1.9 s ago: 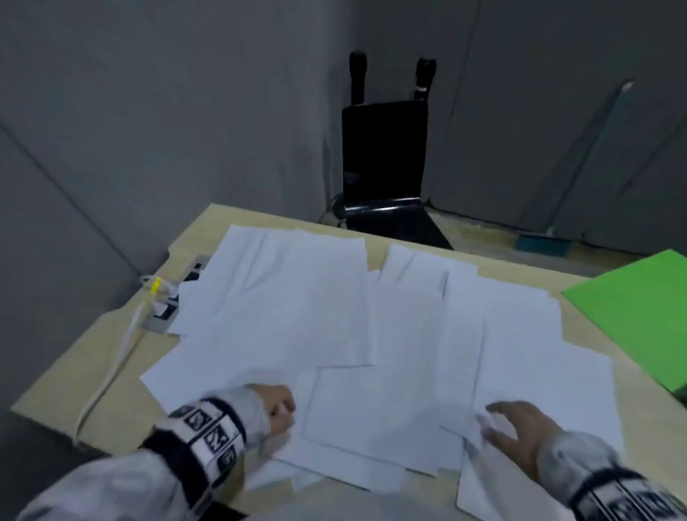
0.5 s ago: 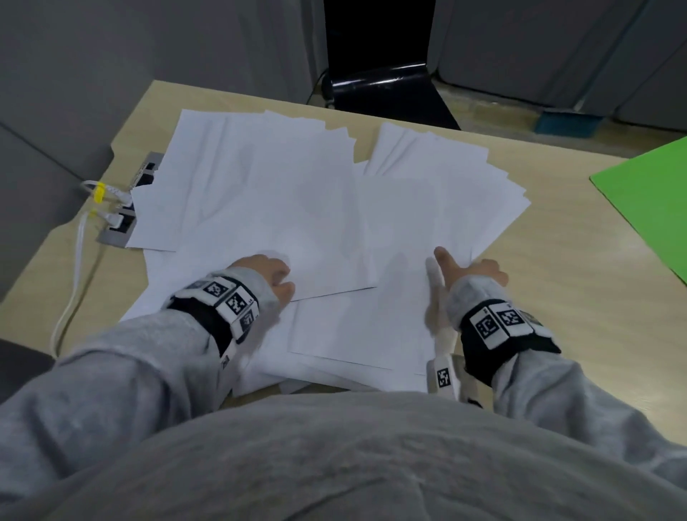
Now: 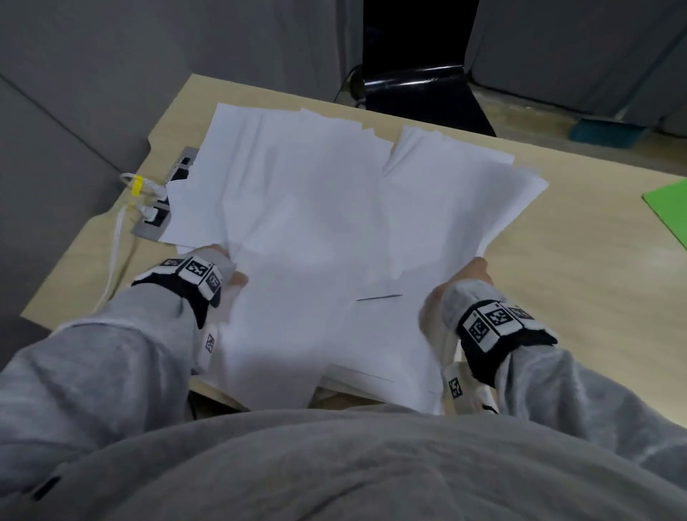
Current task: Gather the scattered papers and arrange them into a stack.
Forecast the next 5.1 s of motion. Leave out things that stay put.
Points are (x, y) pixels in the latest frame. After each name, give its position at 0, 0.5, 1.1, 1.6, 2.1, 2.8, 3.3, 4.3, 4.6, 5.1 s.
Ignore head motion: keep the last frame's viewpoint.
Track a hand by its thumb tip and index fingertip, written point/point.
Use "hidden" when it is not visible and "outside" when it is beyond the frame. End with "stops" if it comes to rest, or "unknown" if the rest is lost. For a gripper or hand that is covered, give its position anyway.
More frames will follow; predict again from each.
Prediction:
stack of white paper sheets: (338, 252) (335, 247) (334, 234) (321, 237) (327, 230) (345, 230) (332, 255) (318, 244) (312, 231) (307, 251)
left hand: (250, 275)/(219, 265) (267, 245)/(244, 237) (318, 242)/(309, 225) (222, 202)/(184, 185) (218, 220)/(205, 210) (240, 264)/(230, 227) (264, 213)/(235, 224) (254, 242)/(239, 217) (249, 254)/(241, 230) (263, 252)/(248, 239)

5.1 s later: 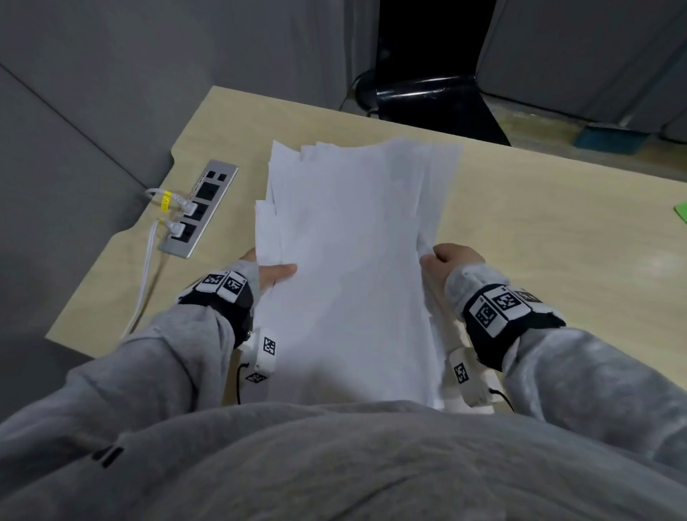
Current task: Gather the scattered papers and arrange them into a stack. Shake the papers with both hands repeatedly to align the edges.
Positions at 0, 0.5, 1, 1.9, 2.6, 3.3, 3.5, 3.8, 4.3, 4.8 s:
stack of white paper sheets: (349, 269) (359, 244) (386, 192) (344, 268) (345, 266) (402, 107) (393, 60) (390, 83) (383, 102) (367, 114)
left hand: (299, 268)/(279, 254) (271, 268)/(253, 266) (250, 273)/(237, 272) (294, 260)/(271, 262) (308, 271)/(277, 249) (308, 165)/(289, 134) (308, 119)/(284, 100) (329, 149)/(307, 136) (305, 156)/(284, 139) (292, 188)/(275, 154)
right hand: (423, 242)/(436, 276) (488, 185)/(490, 201) (591, 111)/(564, 117) (416, 256)/(421, 254) (402, 274)/(417, 261) (444, 160)/(462, 168) (478, 103)/(495, 121) (426, 151)/(443, 148) (442, 142)/(456, 129) (439, 170)/(464, 163)

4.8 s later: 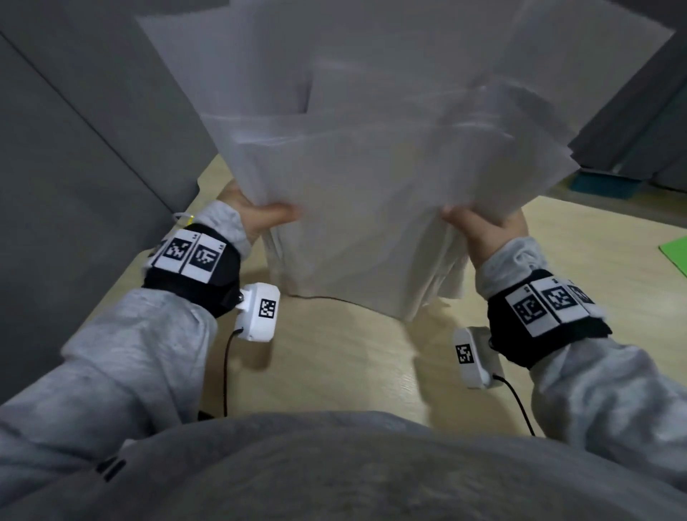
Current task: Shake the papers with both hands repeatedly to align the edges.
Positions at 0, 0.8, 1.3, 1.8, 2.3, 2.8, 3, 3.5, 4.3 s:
stack of white paper sheets: (376, 156) (378, 157) (373, 162) (360, 174) (362, 174) (369, 182) (370, 183) (365, 183) (381, 178)
left hand: (309, 214)/(296, 185) (306, 179)/(285, 164) (315, 190)/(294, 165) (302, 142)/(254, 100) (295, 99)/(267, 72) (244, 136)/(234, 134) (294, 107)/(239, 96) (308, 156)/(275, 113) (301, 140)/(258, 76)
right hand: (436, 203)/(457, 198) (457, 171)/(488, 149) (422, 188)/(448, 158) (412, 193)/(424, 182) (421, 184)/(425, 191) (448, 174)/(447, 180) (420, 190)/(433, 184) (423, 178)/(426, 162) (458, 144)/(490, 113)

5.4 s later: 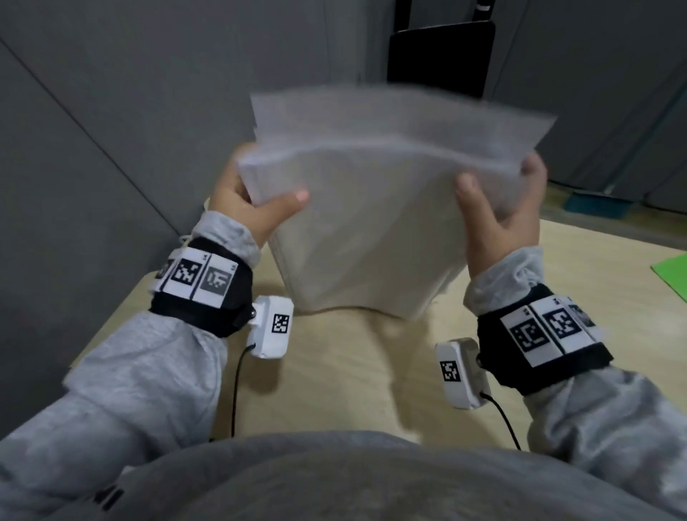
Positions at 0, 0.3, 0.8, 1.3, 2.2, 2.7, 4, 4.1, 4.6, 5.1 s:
stack of white paper sheets: (376, 204) (374, 200) (380, 222) (378, 228) (379, 227) (371, 218) (383, 213) (379, 223) (366, 241) (364, 228)
left hand: (309, 190)/(282, 159) (319, 192)/(300, 182) (321, 193)/(289, 153) (306, 142)/(321, 128) (346, 236)/(316, 193) (338, 222)/(310, 206) (342, 232)/(312, 215) (343, 255)/(312, 250) (309, 216)/(342, 207) (272, 218)/(236, 195)
right hand: (465, 175)/(509, 149) (449, 186)/(461, 157) (454, 179)/(494, 144) (476, 167)/(476, 144) (427, 210)/(445, 191) (423, 214)/(427, 196) (434, 208)/(436, 200) (412, 230)/(420, 218) (431, 208)/(442, 176) (448, 225)/(450, 224)

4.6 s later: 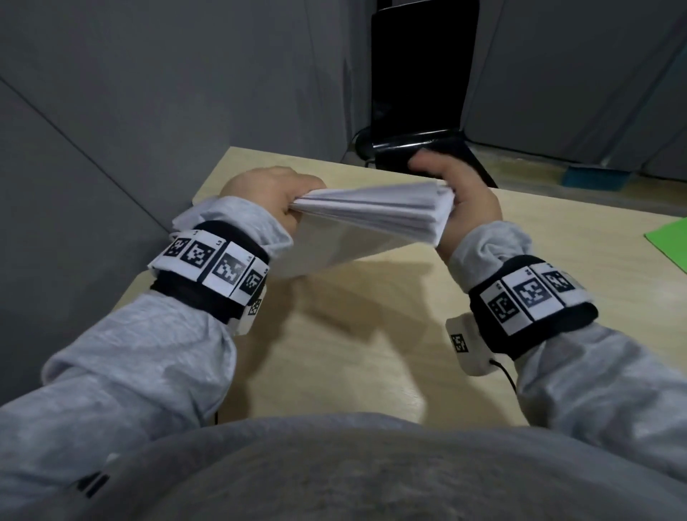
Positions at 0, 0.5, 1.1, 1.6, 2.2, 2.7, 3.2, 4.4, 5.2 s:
stack of white paper sheets: (349, 226) (348, 213) (367, 240) (360, 239) (362, 226) (361, 238) (360, 234) (357, 247) (369, 207)
left hand: (290, 203)/(323, 193) (255, 209)/(218, 188) (295, 246)/(273, 231) (289, 247)/(272, 235) (281, 235)/(258, 226) (281, 241)/(249, 233) (279, 241)/(260, 227) (321, 205)/(338, 203) (327, 193)/(307, 180)
right hand: (411, 187)/(422, 154) (430, 205)/(432, 203) (440, 235)/(452, 220) (432, 246)/(441, 239) (437, 236)/(454, 226) (436, 245)/(439, 245) (440, 237)/(446, 240) (393, 226)/(372, 185) (414, 185)/(426, 162)

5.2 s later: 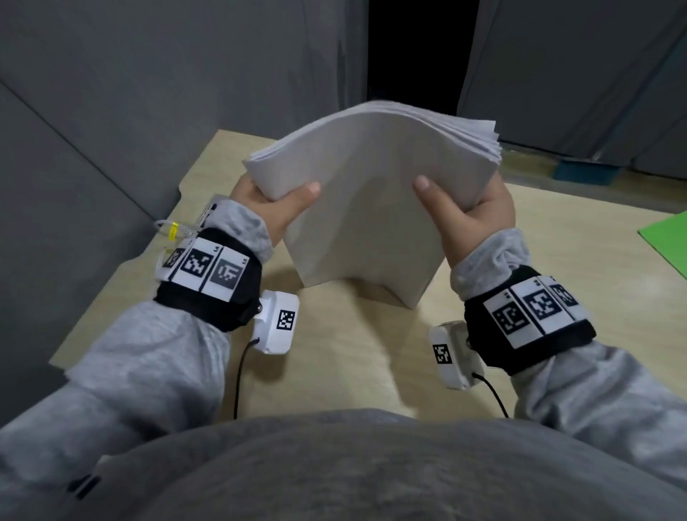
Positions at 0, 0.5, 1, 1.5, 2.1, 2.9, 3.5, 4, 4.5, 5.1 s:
stack of white paper sheets: (370, 199) (365, 192) (368, 194) (377, 183) (366, 200) (356, 194) (338, 245) (349, 241) (362, 205) (357, 221)
left hand: (326, 182)/(304, 168) (327, 191)/(301, 162) (326, 192)/(302, 176) (338, 176)/(318, 169) (324, 191)/(303, 179) (310, 205)/(284, 189) (300, 216)/(322, 221) (242, 225)/(219, 227) (270, 197)/(251, 179) (272, 226)/(235, 226)
right hand: (419, 176)/(432, 152) (400, 187)/(415, 171) (418, 179)/(421, 186) (444, 153)/(451, 131) (415, 174)/(413, 156) (418, 176)/(428, 156) (398, 209)/(402, 164) (413, 220)/(420, 220) (440, 214)/(447, 209) (441, 227)/(446, 211)

